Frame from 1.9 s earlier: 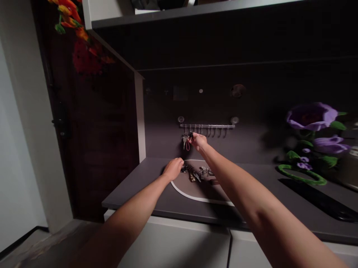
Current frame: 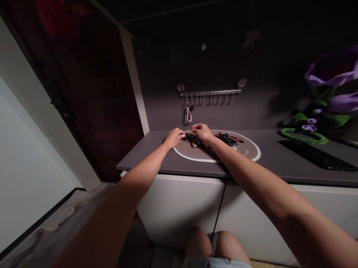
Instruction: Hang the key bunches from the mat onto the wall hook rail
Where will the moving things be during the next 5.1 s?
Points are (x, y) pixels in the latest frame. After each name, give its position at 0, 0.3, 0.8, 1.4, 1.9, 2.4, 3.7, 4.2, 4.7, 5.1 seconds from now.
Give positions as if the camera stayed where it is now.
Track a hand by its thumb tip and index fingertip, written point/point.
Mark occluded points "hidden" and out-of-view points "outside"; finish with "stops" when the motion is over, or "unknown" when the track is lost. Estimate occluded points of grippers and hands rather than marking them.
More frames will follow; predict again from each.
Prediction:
black key bunch: (186, 138) (186, 138) (186, 138) (187, 135) (187, 136) (189, 136) (197, 106) (196, 106) (196, 108) (197, 109)
left hand: (184, 135)/(185, 136) (186, 139)/(188, 138) (187, 139)/(188, 140) (185, 132)/(186, 133) (186, 131)/(187, 132) (187, 134)/(188, 132) (192, 129)/(192, 132) stops
right hand: (192, 130)/(192, 129) (193, 136)/(191, 136) (193, 136)/(191, 136) (191, 136)/(190, 136) (188, 132)/(189, 132) (189, 132)/(191, 133) (201, 103)/(201, 102) (199, 102)/(200, 101) (199, 106)/(199, 104) (199, 109)/(199, 107)

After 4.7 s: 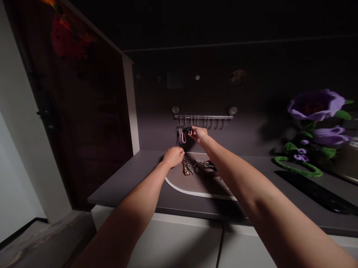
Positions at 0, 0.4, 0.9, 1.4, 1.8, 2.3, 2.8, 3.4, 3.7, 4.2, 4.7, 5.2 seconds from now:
key bunch with brown fob: (186, 168) (186, 168) (186, 168) (186, 168) (186, 168) (186, 168) (185, 164) (186, 162) (186, 160) (189, 160) (192, 157) (197, 144)
left hand: (183, 153)/(183, 155) (182, 153)/(182, 155) (178, 154)/(181, 154) (180, 160)/(183, 159) (179, 157)/(181, 159) (179, 153)/(181, 156) (182, 148)/(185, 150) (183, 144)/(184, 145) (180, 144)/(183, 144) (185, 147)/(186, 148) (187, 146)/(187, 147) (187, 149)/(189, 152)
right hand: (192, 128)/(192, 127) (192, 131)/(192, 130) (189, 142)/(189, 141) (188, 161)/(185, 160) (188, 161)/(185, 160) (187, 160)/(185, 159) (185, 153)/(185, 154) (187, 151)/(187, 151) (188, 148)/(188, 149) (190, 145)/(190, 146) (194, 142)/(194, 144) (199, 134)/(200, 133)

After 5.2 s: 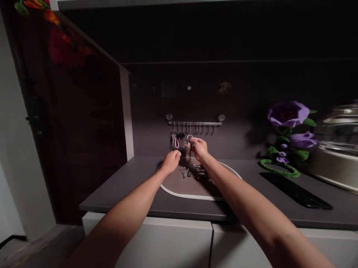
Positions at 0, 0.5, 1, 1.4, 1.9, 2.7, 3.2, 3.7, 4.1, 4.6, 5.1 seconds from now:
key bunch with brown fob: (189, 148) (186, 140) stops
small silver key bunch: (183, 173) (183, 173) (183, 173) (183, 173) (183, 173) (183, 173) (183, 173) (183, 169) (184, 164) (185, 161) (187, 161)
left hand: (179, 154)/(181, 156) (179, 154)/(181, 157) (179, 154)/(181, 157) (179, 154)/(181, 158) (180, 156)/(182, 159) (184, 166)/(184, 167) (182, 168)/(182, 169) (183, 163)/(183, 164) (183, 158)/(182, 160) (184, 157)/(183, 158) (186, 156)/(185, 156)
right hand: (191, 139)/(192, 139) (189, 131)/(190, 130) (188, 133)/(188, 131) (188, 135)/(189, 134) (189, 136)/(192, 135) (189, 155)/(189, 153) (186, 168)/(187, 166) (184, 168)/(185, 167) (184, 163)/(186, 163) (186, 159)/(187, 160) (187, 156)/(188, 158)

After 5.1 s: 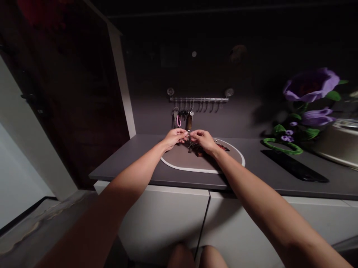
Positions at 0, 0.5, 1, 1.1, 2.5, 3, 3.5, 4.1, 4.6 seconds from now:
small silver key bunch: (189, 138) (193, 134) (197, 119) (197, 117) (192, 115) stops
left hand: (188, 133)/(187, 134) (187, 135)/(187, 139) (188, 137)/(189, 140) (188, 137)/(189, 140) (188, 137)/(189, 140) (187, 140)/(189, 142) (186, 141)/(188, 140) (192, 139)/(194, 139) (193, 141)/(193, 142)
right hand: (190, 134)/(191, 135) (194, 129)/(195, 132) (199, 116)/(199, 117) (199, 114)/(198, 115) (195, 112)/(194, 111) (194, 114)/(194, 114) (197, 123)/(197, 121) (201, 136)/(199, 136) (200, 140)/(198, 140)

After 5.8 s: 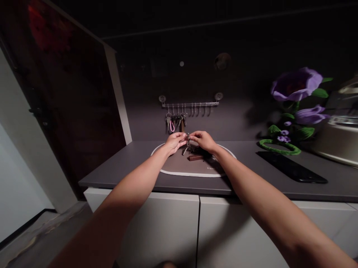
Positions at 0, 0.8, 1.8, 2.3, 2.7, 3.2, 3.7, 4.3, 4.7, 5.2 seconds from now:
silver key bunch on a ring: (189, 141) (189, 136) (191, 125) (193, 124) (193, 129) (191, 132) (196, 131) (194, 133) (192, 124) (192, 118)
left hand: (186, 134)/(185, 135) (188, 132)/(187, 132) (189, 135)/(187, 131) (190, 135)/(188, 132) (188, 135)/(188, 132) (190, 134)/(191, 137) (193, 144)/(191, 144) (191, 146)/(189, 147) (189, 137)/(186, 140) (187, 133)/(185, 138)
right hand: (189, 137)/(188, 138) (190, 132)/(190, 133) (190, 118)/(191, 119) (193, 115)/(195, 117) (197, 120)/(198, 122) (192, 124)/(194, 127) (199, 123)/(200, 124) (194, 128)/(196, 129) (193, 118)/(196, 121) (194, 112)/(195, 113)

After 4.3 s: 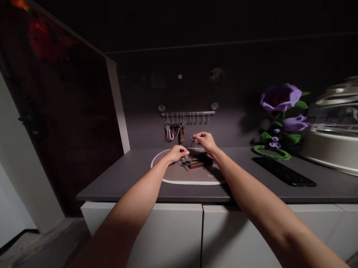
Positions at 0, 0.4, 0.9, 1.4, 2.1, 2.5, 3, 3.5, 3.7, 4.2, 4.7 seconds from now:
silver key bunch on a ring: (193, 141) (191, 132) (190, 126) (189, 125) (189, 128) stops
long metal key bunch: (184, 163) (183, 161) (183, 160) (183, 159) (183, 159) (184, 158) (183, 153) (181, 151) (181, 150) (180, 150) (188, 149)
left hand: (191, 154)/(188, 154) (188, 145)/(185, 148) (187, 142)/(185, 146) (186, 142)/(184, 146) (184, 142)/(184, 144) (184, 141)/(184, 143) (180, 138)/(181, 140) (177, 136)/(178, 138) stops
right hand: (193, 136)/(195, 137) (192, 126)/(195, 129) (192, 120)/(193, 122) (191, 120)/(192, 121) (191, 123)/(192, 124) (191, 127)/(191, 127) (190, 139)/(191, 137) (185, 149)/(184, 147) (184, 146)/(184, 146) (182, 146)/(184, 147) (189, 140)/(190, 141)

